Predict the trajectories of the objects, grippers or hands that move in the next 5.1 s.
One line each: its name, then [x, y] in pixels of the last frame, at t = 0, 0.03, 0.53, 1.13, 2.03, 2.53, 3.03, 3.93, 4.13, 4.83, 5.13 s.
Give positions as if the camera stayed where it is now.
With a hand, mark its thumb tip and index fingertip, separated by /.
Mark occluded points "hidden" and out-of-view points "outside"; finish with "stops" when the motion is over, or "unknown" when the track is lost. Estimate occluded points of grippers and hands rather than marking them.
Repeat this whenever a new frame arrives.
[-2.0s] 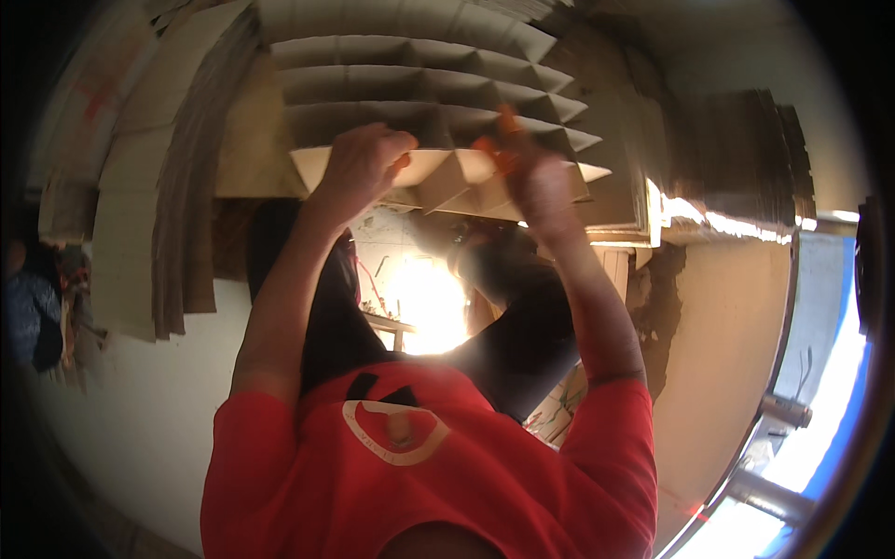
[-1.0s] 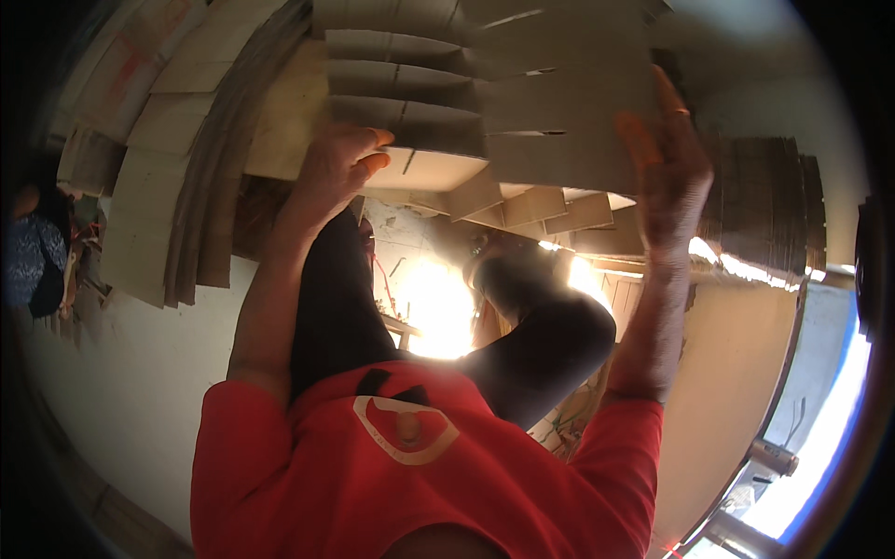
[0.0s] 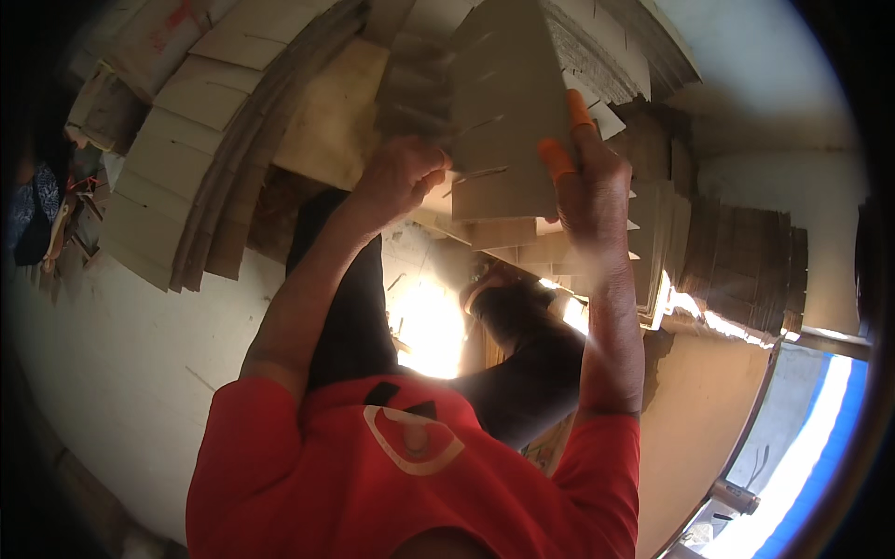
cardboard divider grid: [436, 123] [436, 120] [509, 142] [509, 154] [521, 152] [184, 89] [220, 56] stops
short slotted cardboard sheet: [506, 119] [506, 120] [481, 125] [461, 131] hidden hidden hidden hidden hidden hidden hidden
short slotted cardboard sheet: hidden hidden hidden hidden [629, 239] [629, 239] [644, 240] [678, 157] [675, 160] [671, 170] [675, 177]
long slotted cardboard strip: hidden hidden hidden [494, 62] [494, 62] [494, 62] [494, 62] [492, 67] [485, 86] [490, 106] [485, 123]
left hand: [439, 176]/[445, 165] [440, 176]/[445, 166] [440, 176]/[444, 168] [443, 174]/[451, 164] [462, 130]/[483, 120] [198, 116]/[200, 99] [407, 73]/[405, 51] [552, 116]/[562, 114] [551, 133]/[553, 133] [554, 133]/[556, 135] [556, 147]/[559, 147]
right hand: [547, 143]/[566, 101] [549, 144]/[566, 102] [512, 154]/[522, 108] [459, 190]/[467, 140] [561, 188]/[567, 166] [635, 272]/[663, 269] [665, 274]/[668, 285] [659, 212]/[682, 203] [655, 213]/[682, 201] [647, 222]/[677, 205] [651, 226]/[679, 209]

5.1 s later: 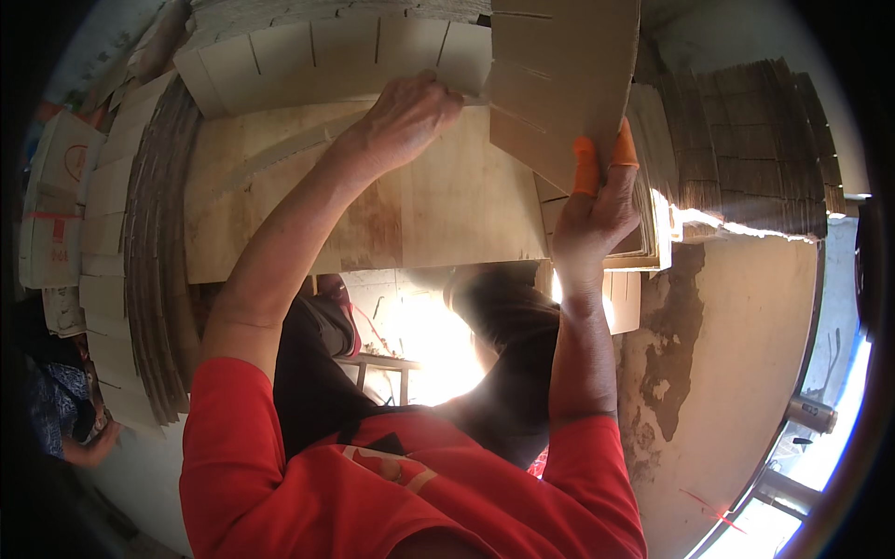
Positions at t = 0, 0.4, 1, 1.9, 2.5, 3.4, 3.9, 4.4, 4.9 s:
short slotted cardboard sheet: [562, 81] [550, 85] [553, 84] [508, 74] [524, 61] [532, 54] [520, 66] [508, 73] [484, 57]
long slotted cardboard strip: [357, 126] [374, 146] [370, 161] [378, 192] [414, 220] [415, 208] [415, 216] [412, 255] [413, 259]
long slotted cardboard strip: [343, 59] [343, 59] [343, 59] [343, 59] [343, 59] [336, 99] [354, 132] [396, 207] [386, 190]
left hand: [429, 113]/[432, 113] [462, 162]/[474, 156] [449, 166]/[467, 151] [458, 204]/[473, 185] [400, 42]/[408, 17] [413, 84]/[423, 84] [461, 119]/[467, 121] [419, 75]/[420, 39] [372, 30]/[384, 18]
right hand: [590, 158]/[619, 119] [575, 162]/[591, 125] [577, 157]/[596, 127] [530, 160]/[539, 144] [543, 182]/[555, 163] [549, 165]/[569, 136] [540, 169]/[552, 148] [530, 199]/[542, 182] [519, 189]/[537, 161]

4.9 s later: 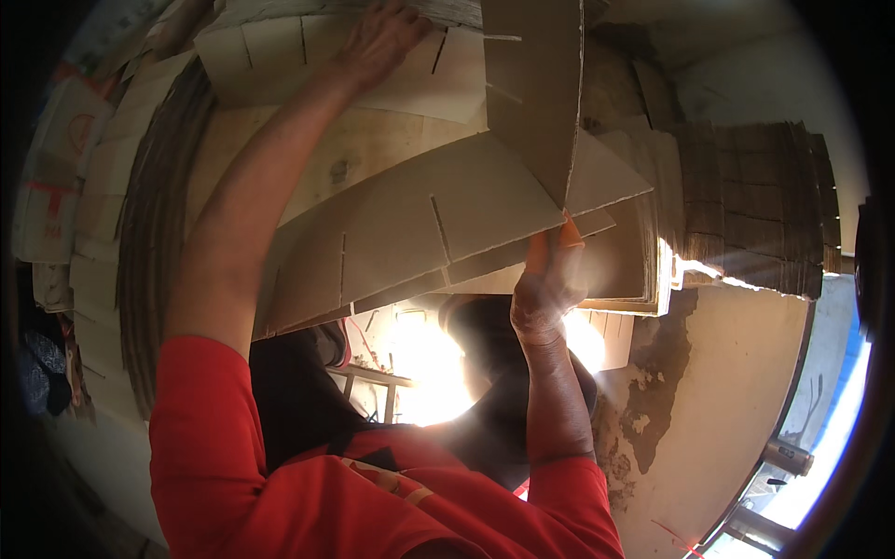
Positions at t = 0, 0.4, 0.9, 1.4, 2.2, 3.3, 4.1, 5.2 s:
short slotted cardboard sheet: [534, 98] [529, 99] [542, 126] [549, 127] [499, 103] [521, 203] [507, 337] [507, 337]
long slotted cardboard strip: [422, 284] [418, 287] [422, 278] [416, 285] [404, 290] [412, 284] [408, 258] [408, 258]
long slotted cardboard strip: [420, 224] [410, 231] [420, 227] [413, 241] [398, 246] [412, 251] [395, 194] [395, 194]
long slotted cardboard strip: [350, 67] [342, 85] [385, 135] [413, 177] [397, 184] [416, 208] [406, 159] [390, 140]
long slotted cardboard strip: hidden [351, 64] [351, 64] [351, 64] [336, 74] [392, 124] [369, 99] [369, 99]
short slotted cardboard sheet: hidden hidden hidden hidden hidden [607, 220] [607, 220] [622, 207]
left hand: [407, 40]/[421, 30] [436, 72]/[451, 67] [476, 112]/[487, 110] [444, 66]/[440, 30] [417, 62]/[428, 52] [460, 105]/[467, 89] [336, 173]/[342, 153] [358, 217]/[353, 184]
right hand: [540, 230]/[563, 206] [540, 232]/[571, 200] [541, 238]/[565, 198] [538, 241]/[561, 210] [524, 237]/[543, 209] [547, 255]/[555, 213] [610, 262]/[648, 243] [659, 248]/[671, 252]

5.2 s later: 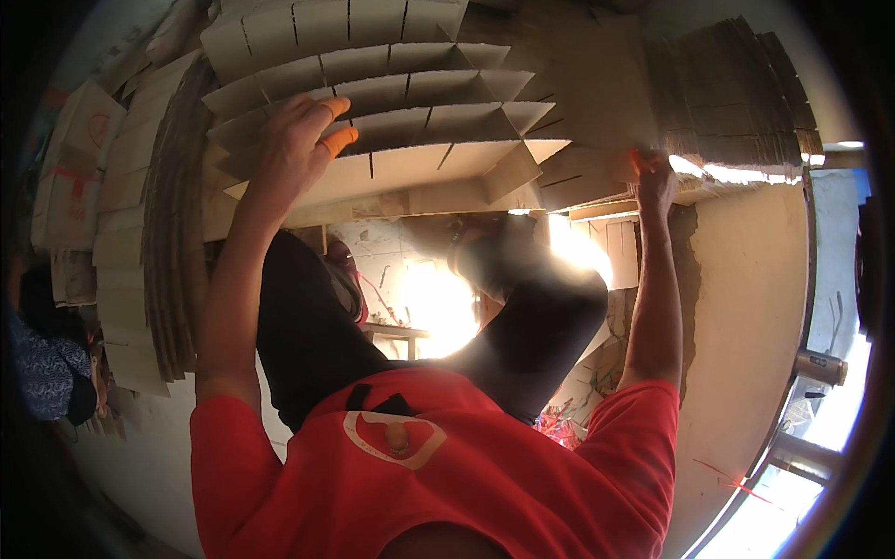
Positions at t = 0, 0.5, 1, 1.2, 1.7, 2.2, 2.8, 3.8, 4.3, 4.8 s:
long slotted cardboard strip: [399, 168] [389, 173] [392, 173] [395, 171] [399, 172] [398, 170] [395, 167] [365, 176] [359, 178] [356, 176]
short slotted cardboard sheet: [590, 119] [511, 77] [469, 84] [472, 79] [447, 78] [424, 104] [443, 186] stops
short slotted cardboard sheet: hidden hidden hidden hidden hidden [567, 127] [578, 139] [401, 77] [390, 85] [353, 97]
left hand: [353, 136]/[347, 110] [383, 169]/[381, 154] [381, 163]/[382, 154] [381, 161]/[382, 152] [386, 164]/[383, 153] [384, 163]/[383, 150] [349, 167]/[340, 140] [335, 171]/[333, 162] [338, 169]/[333, 161] [338, 163]/[336, 157]
right hand: [636, 153]/[650, 158] [594, 101]/[611, 57] [541, 96]/[554, 49] [537, 91]/[550, 46] [520, 101]/[528, 58] [459, 138]/[457, 94] [604, 158]/[620, 141] [469, 80]/[481, 12] [452, 78]/[456, 14] [395, 93]/[381, 50]

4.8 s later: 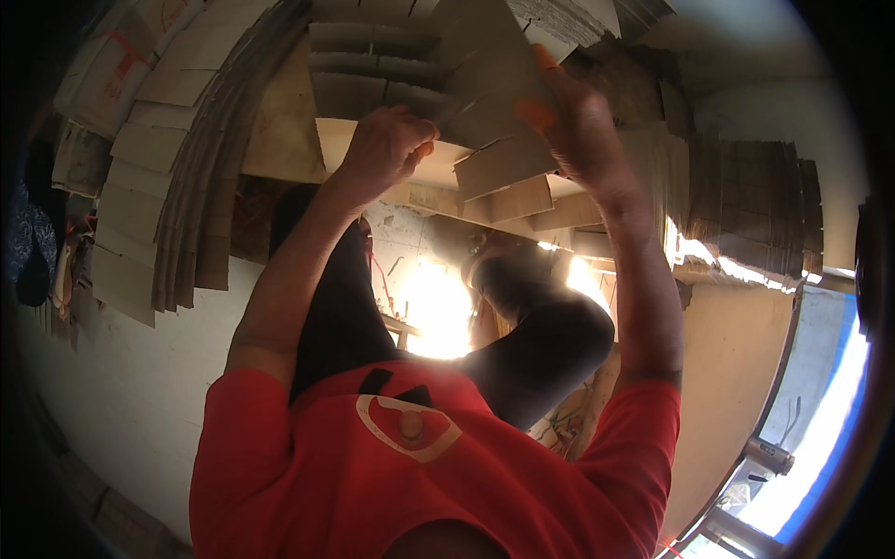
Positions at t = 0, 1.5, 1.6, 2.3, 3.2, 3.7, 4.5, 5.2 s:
long slotted cardboard strip: [439, 165] [484, 172] [483, 174] [432, 163] [389, 155] [393, 151] [450, 159] hidden
short slotted cardboard sheet: [496, 98] [462, 130] [462, 130] [462, 130] [462, 130] [462, 130] [462, 130] hidden
short slotted cardboard sheet: hidden [617, 191] [616, 192] [530, 86] [430, 77] [407, 87] hidden hidden
cardboard divider grid: hidden hidden hidden hidden hidden hidden [444, 111] [447, 75]
left hand: [426, 146]/[428, 140] [389, 153]/[397, 117] [385, 152]/[392, 116] [366, 145]/[369, 128] [375, 144]/[379, 131] [376, 142]/[379, 128] [379, 144]/[388, 97] [381, 88]/[408, 72]
right hand: [524, 110]/[523, 65] [633, 217]/[651, 206] [632, 218]/[651, 207] [588, 98]/[626, 41] [465, 73]/[479, 20] [425, 81]/[414, 34] [494, 51]/[529, 30] [553, 127]/[564, 112]

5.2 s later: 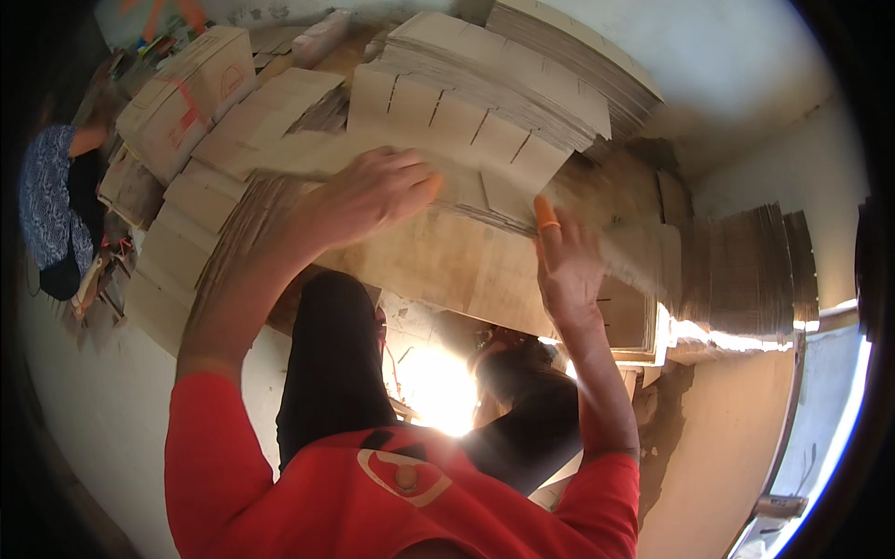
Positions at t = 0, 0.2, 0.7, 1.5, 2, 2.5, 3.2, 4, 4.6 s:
cardboard divider grid: [454, 193] [312, 111] [228, 156] [241, 149] stops
bundle of long slotted cardboard strips: [496, 63] [496, 63] [496, 63] [496, 78] [508, 78] [451, 162] [464, 167] stops
short slotted cardboard sheet: [626, 286] [626, 286] [626, 286] [626, 286] [626, 286] [626, 286] [626, 286] [618, 285] [644, 231]
left hand: [403, 198]/[425, 186] [250, 199]/[266, 163] [250, 187]/[231, 171] [424, 26]/[396, 26] [381, 31]/[378, 19] [357, 139]/[335, 99] [436, 162]/[452, 116] [482, 161]/[490, 138] [505, 154]/[514, 146]
right hand: [543, 234]/[552, 221] [581, 254]/[585, 230] [585, 221]/[596, 215] [601, 120]/[592, 122] [625, 112]/[620, 103] [555, 212]/[563, 198] [537, 206]/[564, 197] [646, 306]/[655, 314] [647, 287]/[656, 283]

